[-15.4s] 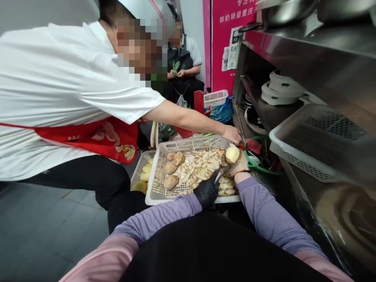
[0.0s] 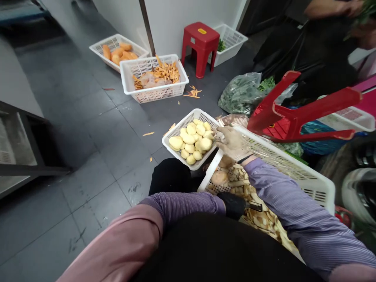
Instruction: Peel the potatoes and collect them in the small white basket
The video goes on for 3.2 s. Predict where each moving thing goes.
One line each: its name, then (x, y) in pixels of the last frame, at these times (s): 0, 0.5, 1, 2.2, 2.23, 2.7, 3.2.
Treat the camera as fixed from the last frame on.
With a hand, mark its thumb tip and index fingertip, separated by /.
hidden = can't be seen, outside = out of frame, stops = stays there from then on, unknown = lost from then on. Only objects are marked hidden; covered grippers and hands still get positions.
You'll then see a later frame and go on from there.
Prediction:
brown potato: (220, 177) (216, 179) hidden (305, 223) (306, 223) (322, 233) hidden
metal vegetable peeler: (254, 206) (262, 201) (271, 196) (287, 194) (285, 191) (292, 195) (304, 214)
left hand: (240, 216)/(242, 211) (236, 219)/(236, 217) (263, 205)/(261, 194) (283, 185)/(283, 183) (282, 184)/(282, 182) (286, 185)/(287, 181) (308, 206)/(306, 200)
right hand: (218, 144)/(216, 132) (219, 188)/(218, 174) unknown

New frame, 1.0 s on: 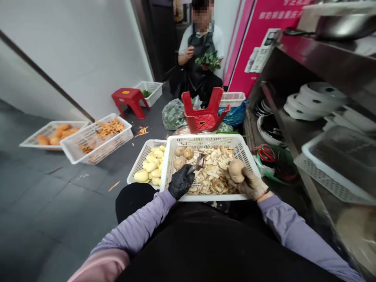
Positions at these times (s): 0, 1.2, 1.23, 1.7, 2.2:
metal vegetable peeler: (197, 164) (216, 158) (214, 157) (216, 156) (223, 163)
left hand: (193, 173)/(193, 167) (209, 155)/(211, 153) (208, 154)/(210, 153) (208, 153)/(210, 151) (219, 157)/(220, 154)

